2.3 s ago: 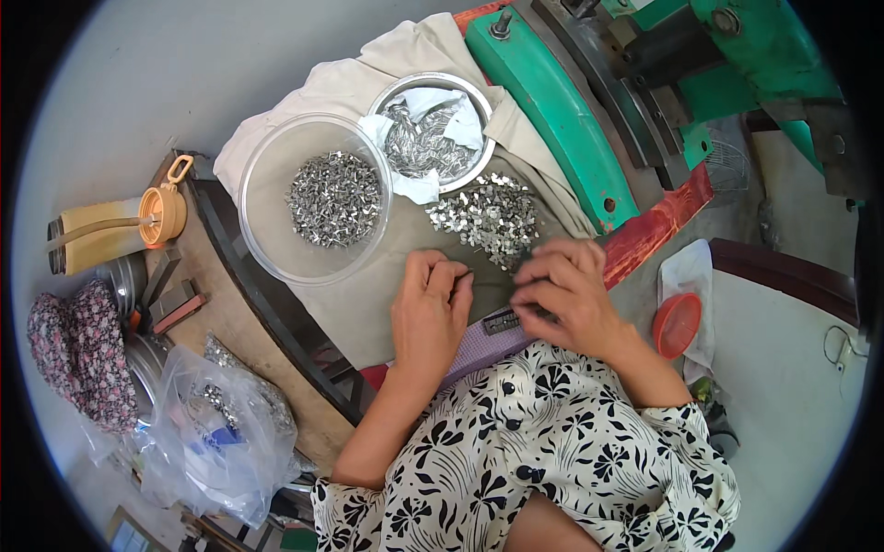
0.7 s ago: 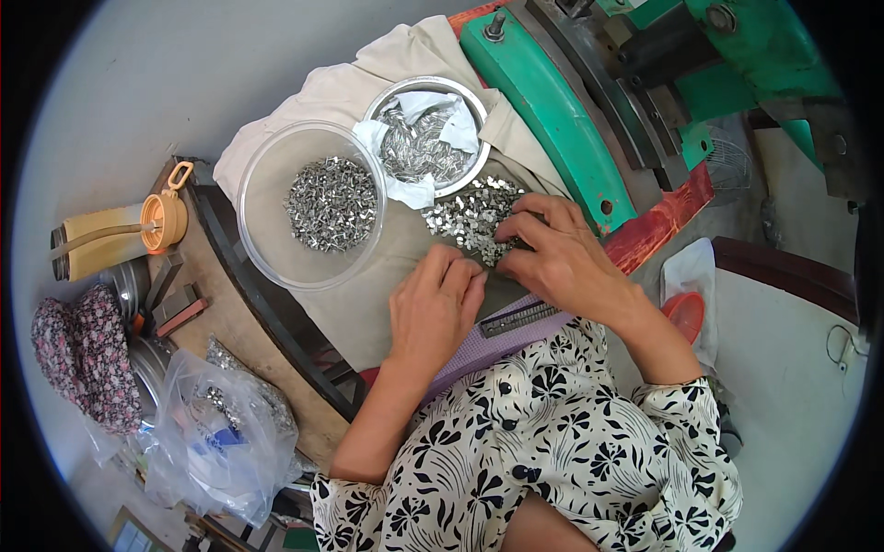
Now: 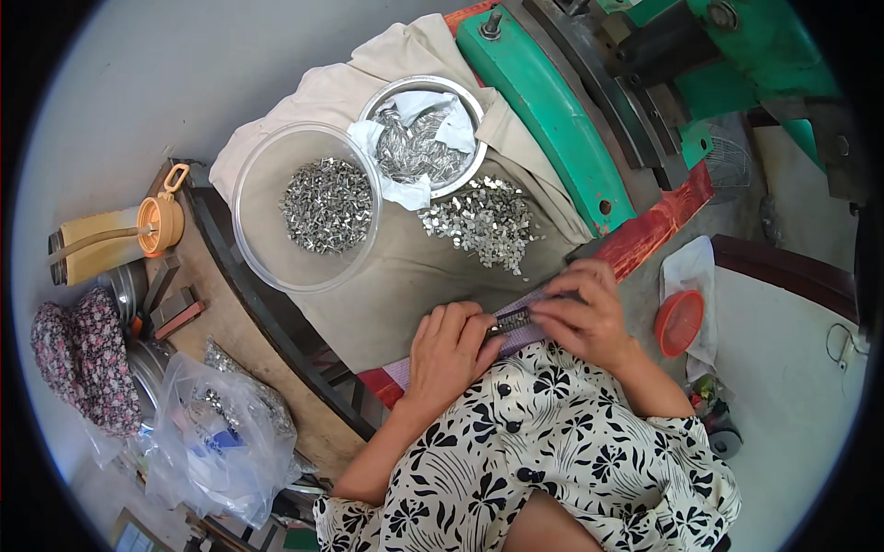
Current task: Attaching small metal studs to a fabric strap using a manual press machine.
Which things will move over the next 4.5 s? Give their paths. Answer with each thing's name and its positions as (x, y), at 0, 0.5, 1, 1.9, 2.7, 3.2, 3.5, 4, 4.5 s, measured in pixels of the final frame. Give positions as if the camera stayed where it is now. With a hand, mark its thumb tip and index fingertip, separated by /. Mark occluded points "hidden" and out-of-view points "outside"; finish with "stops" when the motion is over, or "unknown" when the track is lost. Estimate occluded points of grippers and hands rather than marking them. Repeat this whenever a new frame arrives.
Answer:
left hand: (494, 339)/(486, 325) (475, 349)/(470, 328) (489, 338)/(486, 329) (450, 303)/(448, 293) (483, 340)/(479, 329) (470, 348)/(471, 338) (473, 344)/(471, 333) (467, 354)/(471, 337) (472, 346)/(468, 333)
right hand: (538, 322)/(536, 308) (530, 285)/(533, 276) (521, 321)/(524, 312) (529, 289)/(532, 280) (512, 336)/(511, 325) (534, 299)/(534, 286) (529, 285)/(535, 274) (533, 295)/(534, 285) (532, 322)/(530, 311)

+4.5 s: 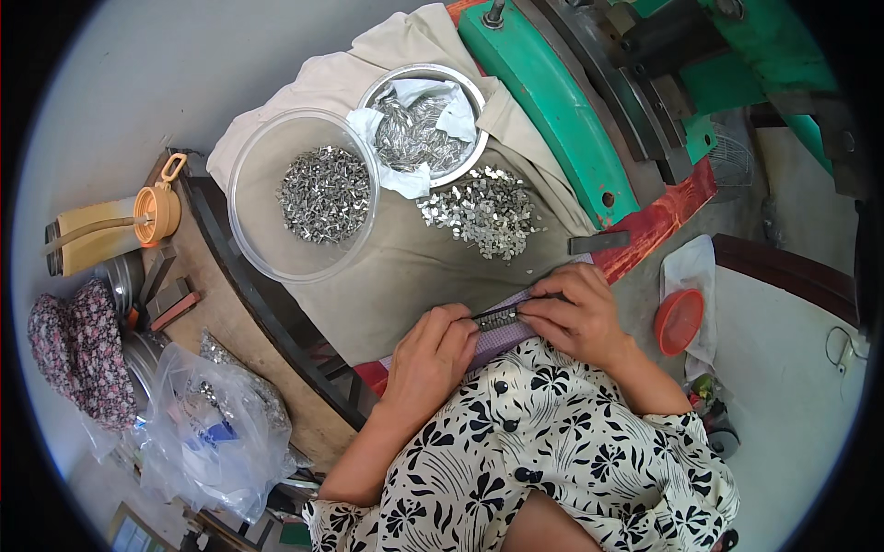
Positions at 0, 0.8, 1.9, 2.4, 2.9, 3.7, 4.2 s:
left hand: (471, 340)/(468, 327) (450, 347)/(448, 337) (465, 321)/(459, 309) (492, 280)/(494, 269) (486, 336)/(482, 324) (495, 330)/(492, 318) (495, 331)/(494, 317)
right hand: (532, 316)/(531, 305) (552, 278)/(546, 271) (534, 268)/(534, 257) (527, 287)/(531, 274) (524, 291)/(524, 280) (531, 318)/(531, 303) (521, 271)/(519, 258)

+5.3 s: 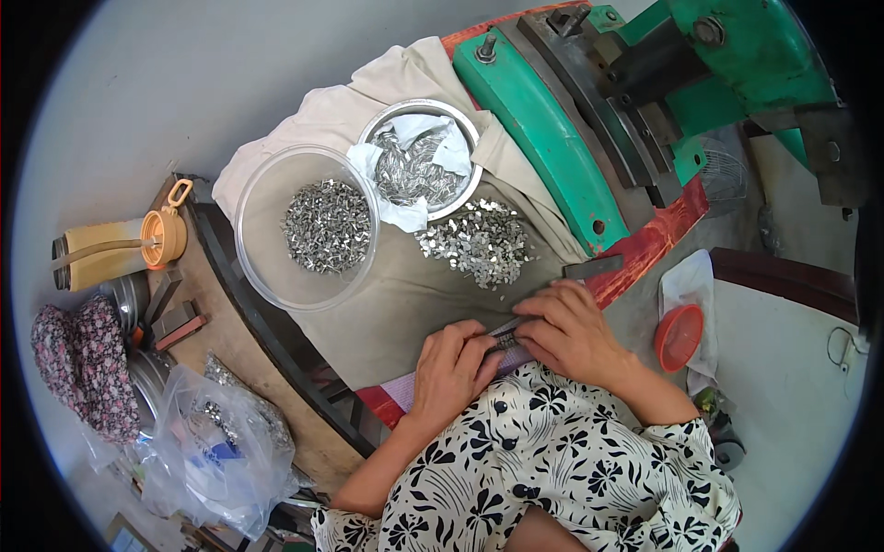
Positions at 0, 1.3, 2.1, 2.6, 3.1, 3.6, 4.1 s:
dark slotted metal jig bar: (503, 339) (516, 334) (513, 337) (516, 335) (494, 343) (491, 345) (484, 347)
left hand: (494, 358)/(487, 338) (511, 343)/(507, 338) (505, 353)/(506, 338) (502, 349)/(501, 341) (468, 368)/(461, 350) (475, 364)/(474, 350) (463, 369)/(458, 357)
right hand: (524, 343)/(525, 331) (510, 302)/(512, 290) (535, 345)/(532, 334) (543, 343)/(539, 330) (534, 348)/(529, 338) (520, 348)/(514, 338) (520, 363)/(505, 351)

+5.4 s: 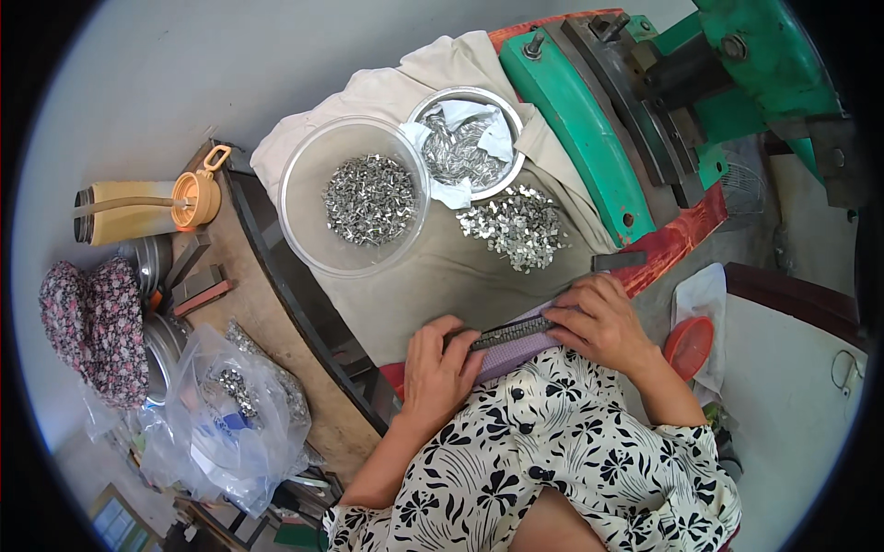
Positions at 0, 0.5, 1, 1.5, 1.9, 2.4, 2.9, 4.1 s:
dark slotted metal jig bar: (511, 331) (510, 331) (512, 341) (497, 318) (503, 313) (499, 316) stops
left hand: (479, 355)/(471, 333) (472, 355)/(471, 334) (470, 365)/(472, 349) (464, 347)/(458, 329) (480, 337)/(477, 328) (478, 340)/(470, 323) (463, 344)/(459, 324) (619, 488)/(615, 469)
right hand: (554, 338)/(550, 315) (557, 337)/(550, 319) (559, 339)/(551, 324) (541, 318)/(535, 300) (540, 318)/(533, 299) (539, 318)/(532, 300) (539, 320)/(540, 298) (481, 172)/(471, 159)

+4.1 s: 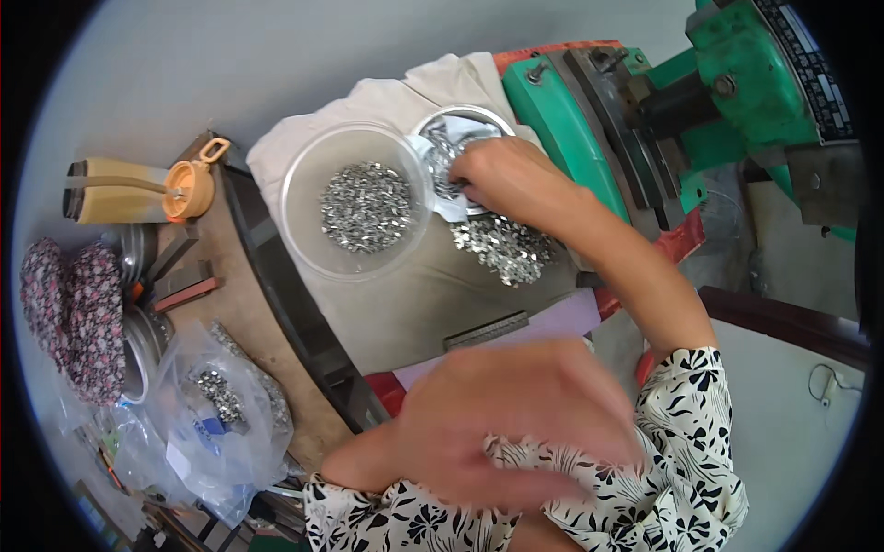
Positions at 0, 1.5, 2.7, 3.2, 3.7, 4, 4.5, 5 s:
dark slotted metal jig bar: (486, 331) (486, 331) (486, 331) (486, 331) (486, 331) (486, 331) (472, 338) (466, 338)
left hand: (626, 459)/(620, 443) (470, 190)/(457, 159) (470, 170)/(464, 171) (478, 177)/(481, 170) (469, 191)/(464, 183) (454, 246)/(457, 225) (447, 359)/(436, 338) (452, 358)/(444, 339)
right hand: (473, 191)/(463, 178) (463, 165)/(461, 171) (482, 168)/(463, 167) (487, 160)/(476, 169) (482, 169)/(477, 173) (483, 177)/(482, 179) (485, 310)/(487, 299) (474, 323)/(476, 312)

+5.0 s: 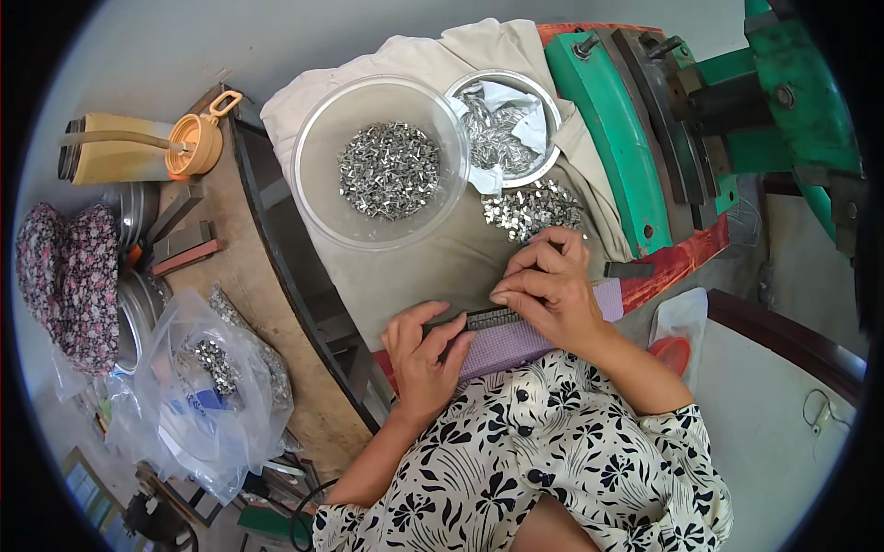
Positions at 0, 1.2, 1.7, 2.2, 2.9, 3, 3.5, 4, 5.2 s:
right hand: (497, 304)/(500, 292) (479, 319)/(483, 304) (482, 317)/(487, 304) (496, 316)/(501, 302) (506, 317)/(510, 302) (509, 315)/(514, 300) (520, 311)/(525, 298) (519, 309)/(526, 297) (537, 310)/(541, 297)

